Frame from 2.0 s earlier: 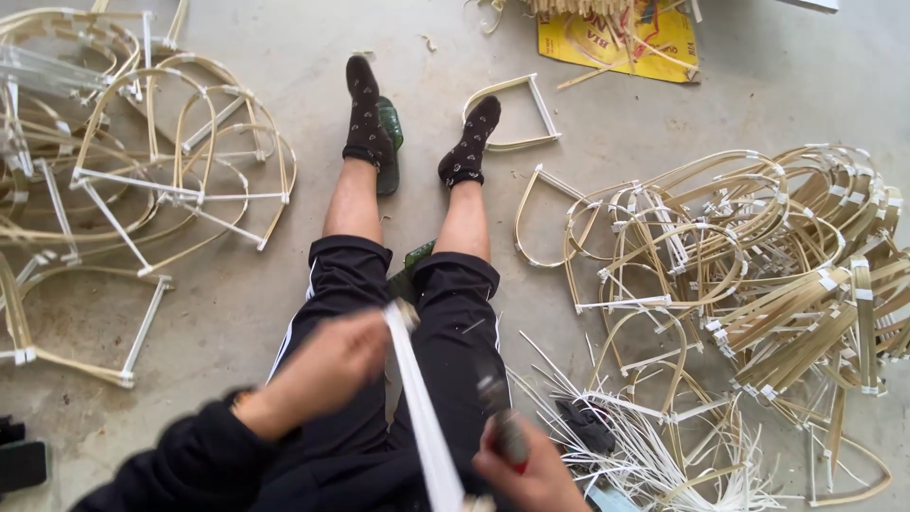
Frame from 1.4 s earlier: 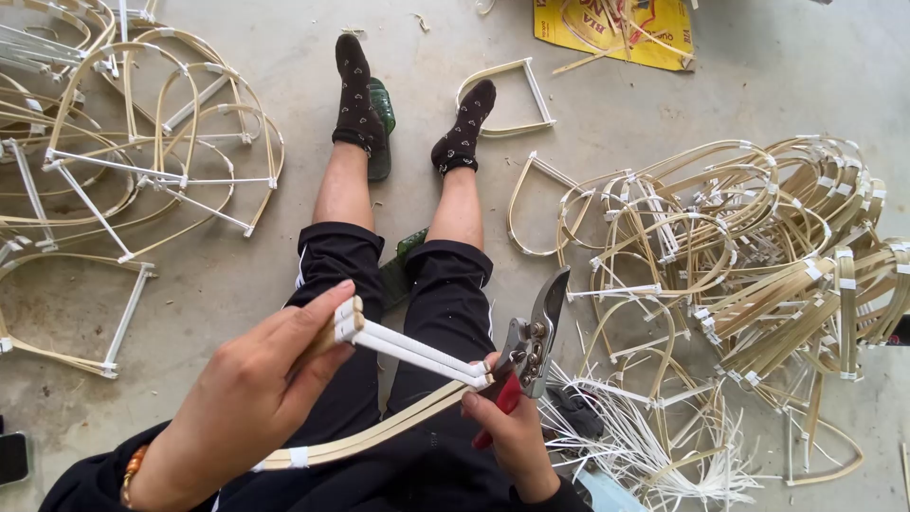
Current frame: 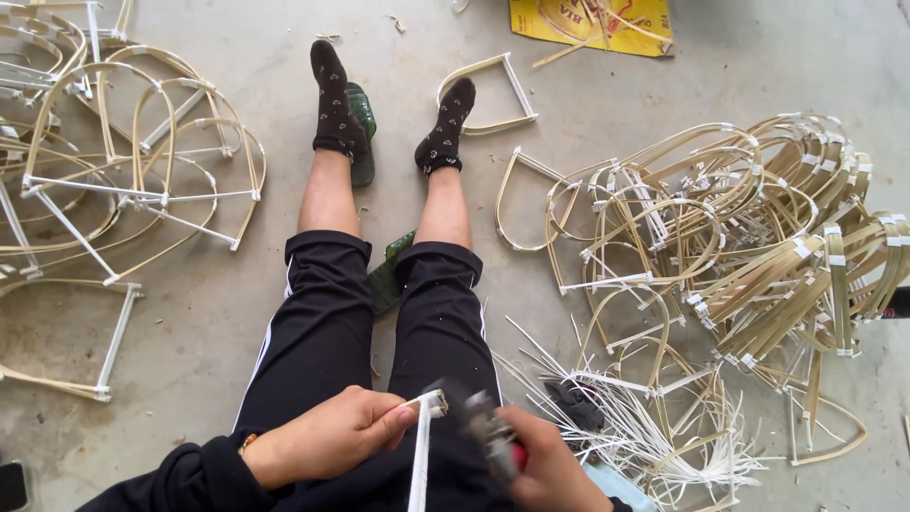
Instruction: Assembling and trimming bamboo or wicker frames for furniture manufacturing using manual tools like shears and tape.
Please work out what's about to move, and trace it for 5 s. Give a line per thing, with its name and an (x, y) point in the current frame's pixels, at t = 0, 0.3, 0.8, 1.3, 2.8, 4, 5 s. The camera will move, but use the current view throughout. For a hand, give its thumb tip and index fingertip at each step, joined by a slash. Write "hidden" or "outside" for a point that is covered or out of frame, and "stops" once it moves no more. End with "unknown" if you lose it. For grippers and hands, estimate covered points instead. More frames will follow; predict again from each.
red-handled pruning shears: (488, 431) (533, 398) (505, 392) (468, 429) (524, 409) hidden hidden
U-shaped bamboo frame with white crossbar: (422, 448) (423, 446) (418, 440) (429, 440) (435, 314) (394, 321) (109, 139)
left hand: (414, 409)/(388, 439) (415, 411)/(384, 441) (411, 402)/(380, 439) (411, 386)/(379, 439) (321, 227)/(328, 241) (336, 297)/(337, 310) (343, 330)/(328, 284)
right hand: (488, 453)/(484, 425) (490, 449)/(486, 425) (480, 464)/(474, 423) (478, 506)/(471, 415) (513, 430)/(518, 421) (442, 337)/(455, 295) (492, 264)/(503, 250)

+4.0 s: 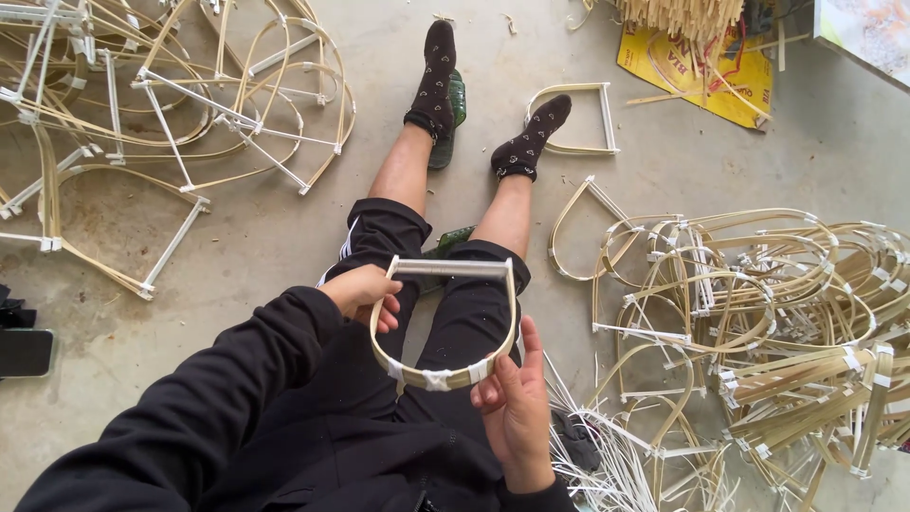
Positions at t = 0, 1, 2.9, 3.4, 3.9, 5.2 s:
U-shaped bamboo frame with white crossbar: (444, 324) (243, 106) stops
U-shaped bamboo frame with white crossbar: (589, 230) (589, 230) hidden hidden (562, 397) (511, 397)
left hand: (397, 283)/(393, 295) (395, 317)/(395, 269) (422, 304)/(420, 281) unknown
right hand: (506, 362)/(523, 322) (543, 295)/(558, 285) unknown

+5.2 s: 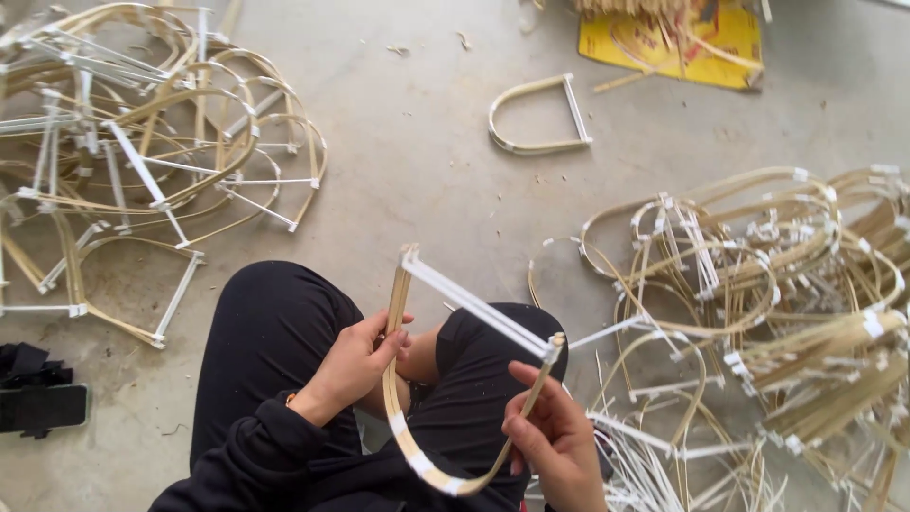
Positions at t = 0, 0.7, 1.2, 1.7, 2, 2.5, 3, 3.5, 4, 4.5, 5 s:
red-handled pruning shears: hidden hidden hidden hidden (577, 474) (590, 484) (534, 453) (543, 454) (521, 490) (527, 484) (505, 506)
U-shaped bamboo frame with white crossbar: (466, 377) (455, 375) (423, 365) (277, 291) (284, 313) (326, 420) (316, 442) (360, 464) (450, 494) (442, 493) (486, 502)
left hand: (402, 330)/(409, 315) (383, 308)/(387, 299) (382, 285)/(391, 275) (284, 303)/(313, 305) (313, 324)/(332, 326) (408, 376)/(428, 368) (367, 357)/(399, 377) (407, 387)/(430, 369) (439, 444)/(459, 442) (437, 443)/(462, 436) (462, 442)/(474, 444)
right hand: (514, 420)/(520, 367) (511, 399)/(513, 366) (593, 453)/(604, 416) (535, 487)/(553, 466) (559, 492)/(567, 482) (604, 510)/(614, 507) (562, 510)/(575, 475) (573, 505)/(588, 459) outside outside outside/(516, 498)

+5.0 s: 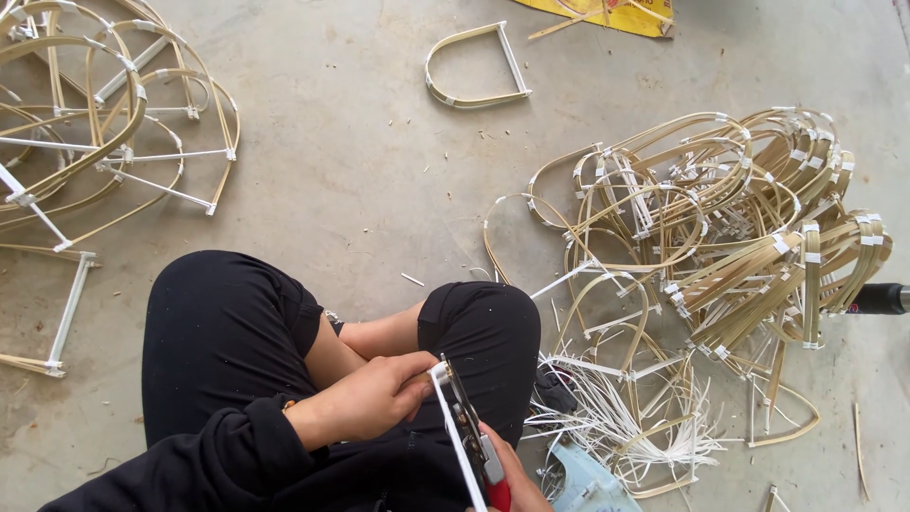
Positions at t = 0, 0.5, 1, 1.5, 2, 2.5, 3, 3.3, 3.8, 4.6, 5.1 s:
red-handled pruning shears: (476, 434) (482, 401) (460, 425) (434, 433) stops
U-shaped bamboo frame with white crossbar: (455, 434) (446, 442) (404, 302) (290, 178) (153, 28) stops
U-shaped bamboo frame with white crossbar: hidden hidden hidden hidden hidden (419, 320) (387, 354) (380, 359) (384, 353) (404, 375) (395, 350)
left hand: (431, 384)/(441, 384) (439, 375)/(452, 380) (310, 199)/(326, 182) (130, 235)/(133, 231) (258, 301)/(244, 273) (276, 247)/(332, 272) (336, 301)/(341, 274) (317, 293)/(311, 260) (310, 263)/(325, 259) (341, 419)/(349, 352) (336, 415)/(337, 341)
right hand: (474, 502)/(479, 424) (462, 452)/(467, 425) (497, 435)/(497, 396) (508, 410)/(519, 377) (521, 347)/(536, 336) (495, 383)/(480, 369) (500, 346)/(476, 320) (490, 354)/(469, 326) (437, 423)/(450, 366) (452, 374)/(453, 334) (449, 370)/(442, 346)

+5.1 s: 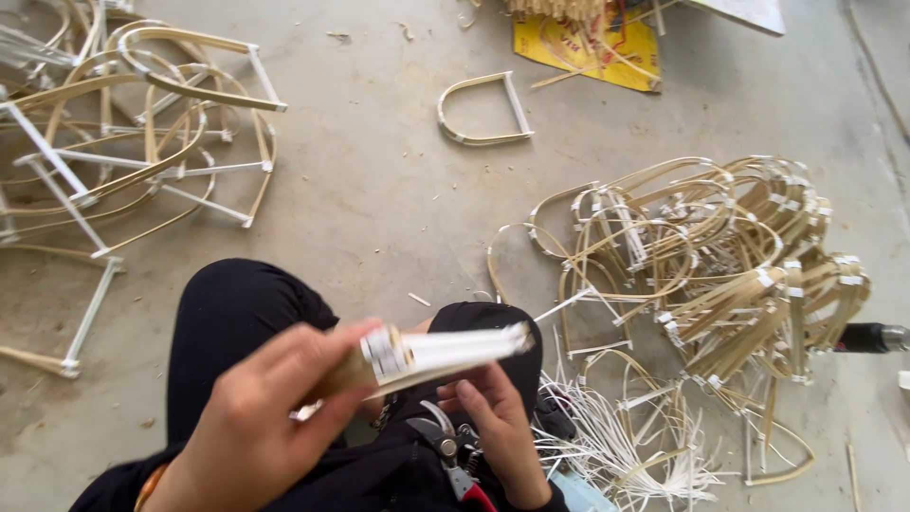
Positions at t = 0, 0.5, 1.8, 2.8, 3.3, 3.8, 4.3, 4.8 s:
U-shaped bamboo frame with white crossbar: (412, 363) (421, 333) (143, 45) stops
U-shaped bamboo frame with white crossbar: (533, 270) (533, 270) (538, 277) (403, 380) (397, 336) (388, 358) (462, 343) (188, 238)
left hand: (373, 402)/(381, 331) (360, 362)/(361, 303) (251, 321)/(225, 288) (345, 311)/(350, 281) (314, 267)/(326, 244) (323, 284)/(337, 259) (363, 360)/(376, 306) (119, 248)/(145, 241)
right hand: (462, 387)/(455, 364) (469, 385)/(467, 350) (546, 311)/(549, 304) (491, 393)/(485, 356) (451, 442)/(455, 389) (433, 474)/(434, 422) (466, 376)/(466, 344) (461, 386)/(466, 346)

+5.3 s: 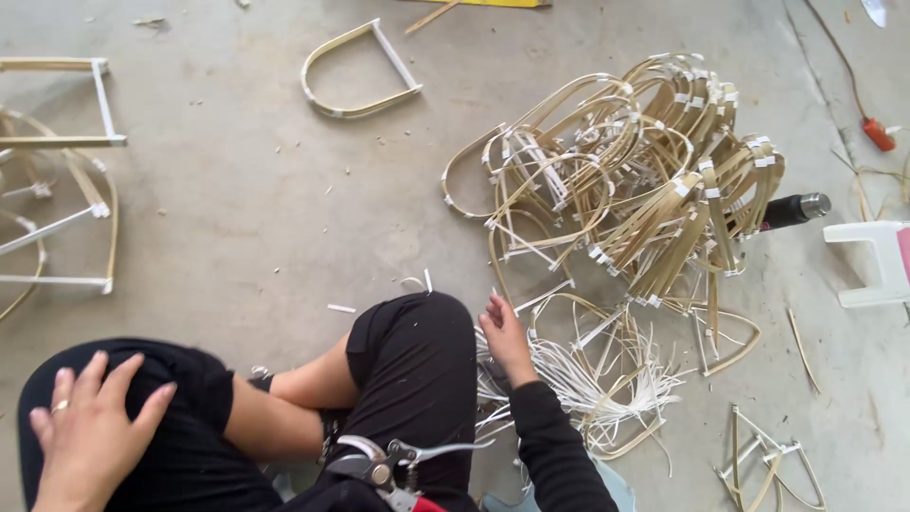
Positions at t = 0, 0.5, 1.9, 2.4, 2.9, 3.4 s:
U-shaped bamboo frame with white crossbar: (529, 267) (526, 264) (332, 394) (350, 376) (329, 338) (80, 317)
left hand: (168, 388)/(132, 354) (110, 437)/(88, 416) (226, 337)/(227, 308) (220, 327)/(241, 299) (189, 336)/(189, 286) (50, 344)/(7, 299)
right hand: (480, 319)/(492, 298) (482, 316)/(495, 304) (432, 358)/(408, 350) (438, 409)/(421, 371) (427, 399)/(418, 360) (504, 299)/(510, 274)

